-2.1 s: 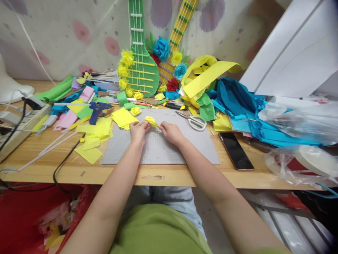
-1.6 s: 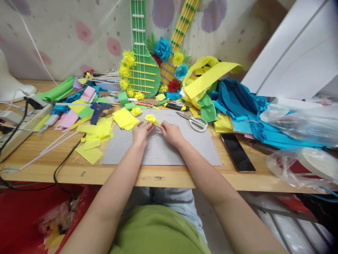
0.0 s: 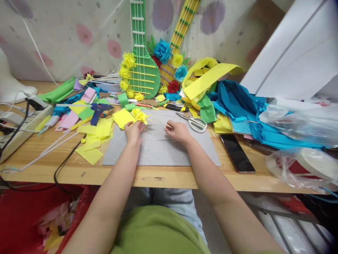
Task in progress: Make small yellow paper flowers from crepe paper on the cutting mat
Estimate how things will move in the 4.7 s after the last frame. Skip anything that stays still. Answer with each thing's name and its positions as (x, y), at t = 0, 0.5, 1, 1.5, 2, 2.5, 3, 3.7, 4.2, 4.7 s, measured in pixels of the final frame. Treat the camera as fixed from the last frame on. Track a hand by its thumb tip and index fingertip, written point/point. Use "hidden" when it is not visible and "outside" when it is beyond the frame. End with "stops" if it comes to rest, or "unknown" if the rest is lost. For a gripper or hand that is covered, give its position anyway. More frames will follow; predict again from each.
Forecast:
yellow crepe paper flower: (141, 116) (157, 122) (161, 119) (161, 118) (163, 118) (162, 119) (163, 118) (162, 122) stops
left hand: (141, 122)/(133, 121) (154, 125)/(150, 122) (155, 123)/(154, 124) (156, 123)/(154, 125) (157, 123)/(150, 121) (158, 124)/(150, 120) stops

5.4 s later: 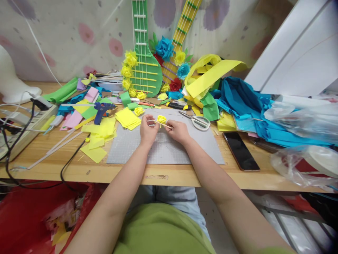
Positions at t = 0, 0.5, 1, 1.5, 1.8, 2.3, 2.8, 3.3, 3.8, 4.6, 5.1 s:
yellow crepe paper flower: (162, 120) (164, 120) (162, 122) (162, 120) (163, 121) (162, 121) (162, 120) (162, 118) (157, 114) (158, 113) (153, 115)
left hand: (158, 123)/(153, 117) (159, 123)/(158, 117) (157, 122)/(159, 118) (156, 123)/(154, 117) (157, 120)/(152, 116) (156, 121)/(153, 117) (158, 120)/(156, 120) (159, 122)/(154, 118) (154, 120)/(150, 115) (154, 121)/(150, 119) (152, 119)/(142, 124)

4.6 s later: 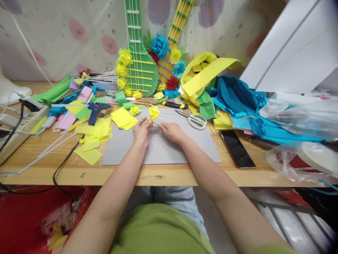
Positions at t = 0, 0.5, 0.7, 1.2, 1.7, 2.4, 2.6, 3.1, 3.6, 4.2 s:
left hand: (151, 121)/(146, 118) (148, 119)/(138, 124) (149, 118)/(139, 123) (150, 118)/(140, 120) (151, 122)/(144, 120) (151, 121)/(141, 120) (150, 121)/(140, 119) stops

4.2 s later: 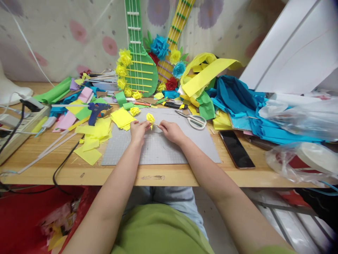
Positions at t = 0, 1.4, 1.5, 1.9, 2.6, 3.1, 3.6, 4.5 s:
yellow crepe paper flower: (151, 119) (144, 118) (142, 116) (147, 118) (159, 115) (160, 116) (162, 121) (155, 120)
thin wooden stick: (158, 126) (156, 126) (159, 126) (166, 122) (167, 124) (166, 124) (158, 125) (158, 126)
left hand: (149, 121)/(138, 121) (144, 121)/(136, 120) (142, 121)/(136, 120) (144, 122)/(145, 120) (157, 123)/(157, 121) (154, 122)/(153, 120) (157, 122)/(152, 120) (152, 122)/(146, 119)
right hand: (159, 126)/(159, 128) (157, 128)/(158, 127) (160, 127)/(161, 126) (160, 124)/(163, 122) (164, 124)/(165, 125) (164, 124)/(164, 125) (159, 128)/(158, 128) (159, 128)/(160, 128)

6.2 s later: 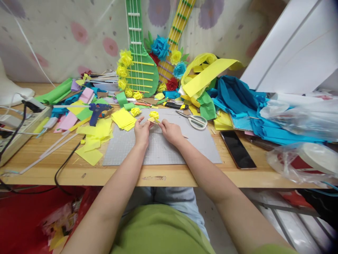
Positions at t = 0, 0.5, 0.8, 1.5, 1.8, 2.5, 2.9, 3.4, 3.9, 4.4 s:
left hand: (149, 121)/(144, 117) (149, 121)/(143, 119) (152, 121)/(145, 118) (149, 120)/(140, 122) stops

